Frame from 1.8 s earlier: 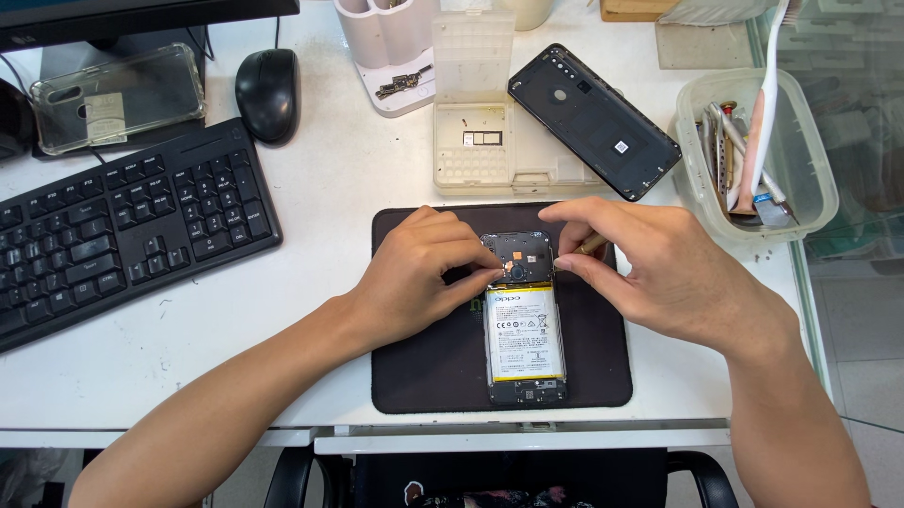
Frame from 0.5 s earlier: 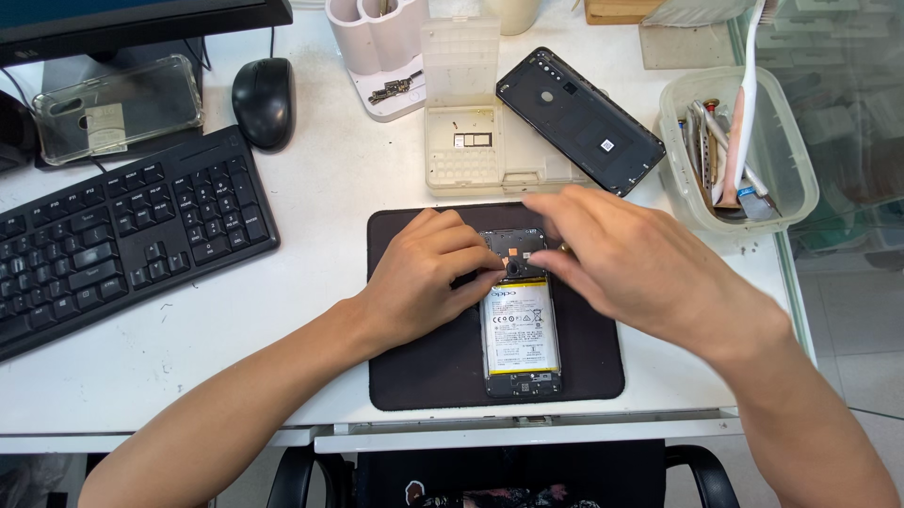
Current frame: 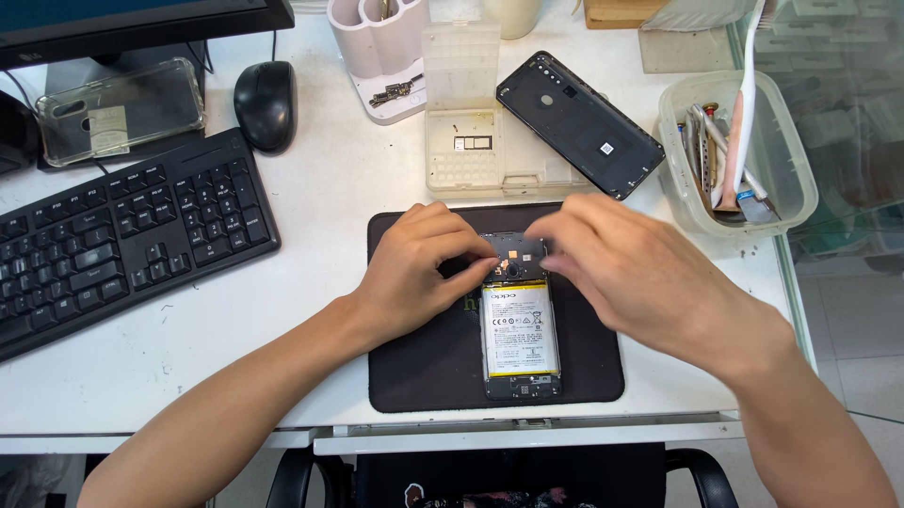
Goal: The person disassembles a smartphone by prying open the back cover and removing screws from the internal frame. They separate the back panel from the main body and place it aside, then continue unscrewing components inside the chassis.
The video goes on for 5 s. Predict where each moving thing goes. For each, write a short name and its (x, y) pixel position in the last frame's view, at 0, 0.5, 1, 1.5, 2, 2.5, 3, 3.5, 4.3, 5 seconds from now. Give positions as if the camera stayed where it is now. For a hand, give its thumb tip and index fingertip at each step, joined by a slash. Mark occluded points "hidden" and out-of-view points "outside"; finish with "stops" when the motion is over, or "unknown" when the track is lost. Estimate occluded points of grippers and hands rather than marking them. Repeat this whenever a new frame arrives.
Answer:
gold precision screwdriver: (571, 244) (582, 239) (594, 234) (569, 235) (600, 203) (597, 209) (592, 214) (583, 217) (553, 231) (572, 217)
left hand: (492, 269)/(490, 257) (493, 277)/(494, 265) (499, 280)/(496, 269) (509, 282)/(509, 267) (442, 136)/(437, 133) (423, 131)/(428, 129) (494, 280)/(499, 215) (500, 290)/(517, 226) (493, 291)/(515, 229) (499, 295)/(514, 240)
right hand: (550, 270)/(539, 230) (556, 273)/(529, 212) (586, 248)/(566, 173) (562, 251)/(543, 177) (586, 216)/(591, 135) (583, 220)/(585, 146) (584, 220)/(573, 155) (571, 231)/(559, 170) (550, 241)/(507, 181) (551, 238)/(535, 172)

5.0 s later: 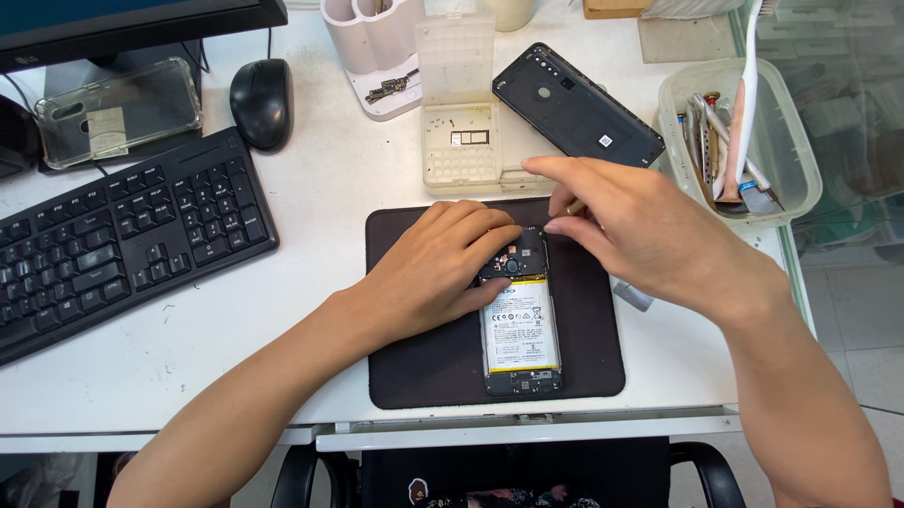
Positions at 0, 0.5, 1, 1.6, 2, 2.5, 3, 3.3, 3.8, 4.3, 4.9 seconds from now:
gold precision screwdriver: (573, 207) (581, 201) (606, 177) (631, 173) (643, 170) (624, 188) (615, 194) (615, 198) (652, 178) (672, 171) (681, 173)
left hand: (502, 289)/(515, 233) (528, 244)/(519, 232) (450, 120)/(448, 116) (507, 281)/(532, 224) (492, 276)/(542, 197) (488, 276)/(523, 160) (498, 292)/(525, 164) (489, 269)/(547, 193) (510, 248)/(563, 183) (508, 241)/(544, 208) (529, 267)/(566, 222)
right hand: (552, 229)/(535, 163) (561, 220)/(554, 136) (582, 191)/(586, 109) (602, 190)/(606, 112) (611, 185)/(623, 104) (600, 206)/(610, 121) (590, 221)/(592, 137) (587, 228)/(590, 138) (620, 195)/(638, 118) (636, 190)/(660, 112) (640, 187)/(664, 117)

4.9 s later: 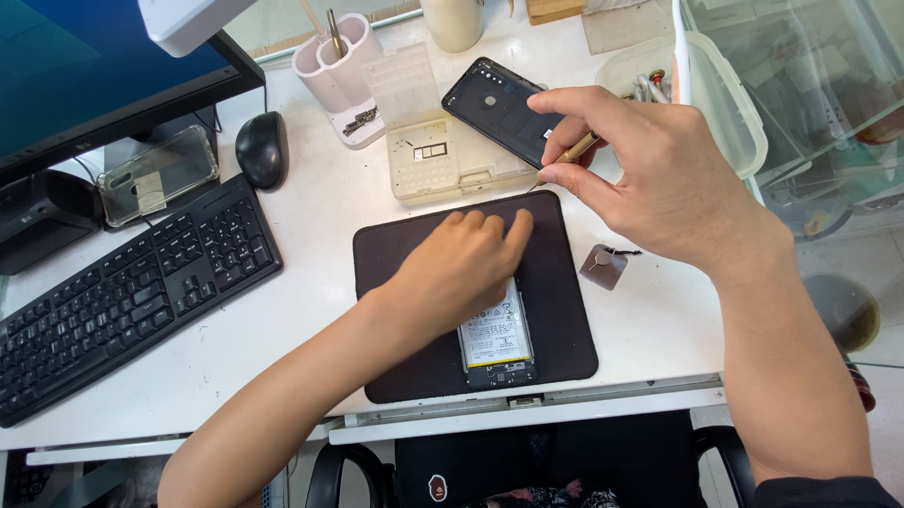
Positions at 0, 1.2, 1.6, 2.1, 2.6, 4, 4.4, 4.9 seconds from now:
opened smartphone with exposed battery: (492, 312) (498, 314) (492, 309) (492, 309) (490, 305) (511, 321) (528, 322) (498, 291)
gold precision screwdriver: (571, 154) (587, 156) (567, 159) (566, 193) (510, 303) (529, 317) (543, 314) (513, 286)
black motherboard cover plate: hidden (504, 253) (463, 212) (458, 209) (451, 204) (449, 226) (341, 191) (182, 237)
left hand: (490, 265)/(514, 217) (487, 255)/(513, 215) (447, 225)/(446, 211) (445, 216)/(445, 211) (442, 212)/(438, 204) (431, 230)/(439, 222) (329, 198)/(333, 192) (165, 245)/(151, 227)
right hand: (543, 174)/(538, 108) (555, 178)/(555, 110) (544, 181)/(537, 108) (553, 201)/(541, 140) (458, 356)/(522, 273) (495, 385)/(539, 284) (516, 389)/(550, 282) (482, 346)/(533, 260)

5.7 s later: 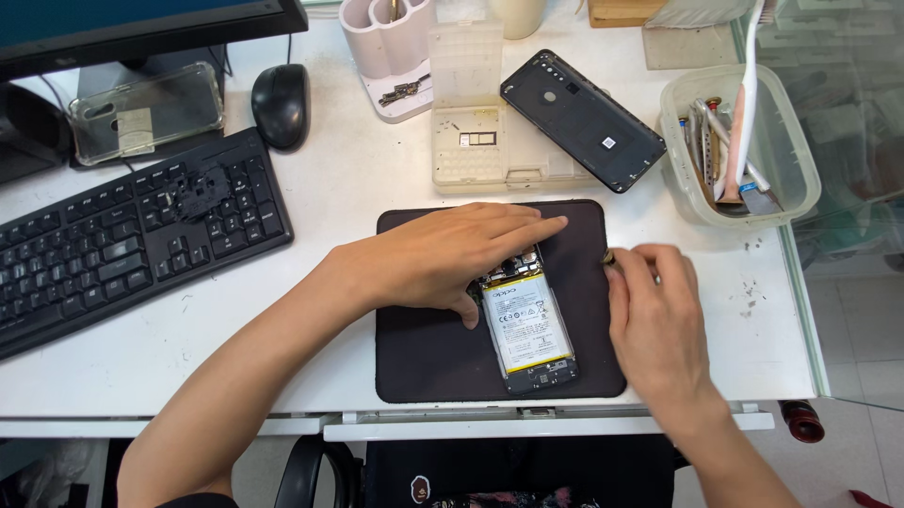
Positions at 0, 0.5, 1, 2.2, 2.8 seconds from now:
gold precision screwdriver: (610, 260) (618, 228) (641, 248) hidden hidden
left hand: (464, 324)/(561, 222) (471, 320)/(540, 198) (469, 318)/(517, 166) stops
right hand: (611, 274)/(615, 256) (629, 247)/(625, 220) (521, 275)/(524, 259) (524, 264)/(518, 258) (527, 270)/(530, 261)

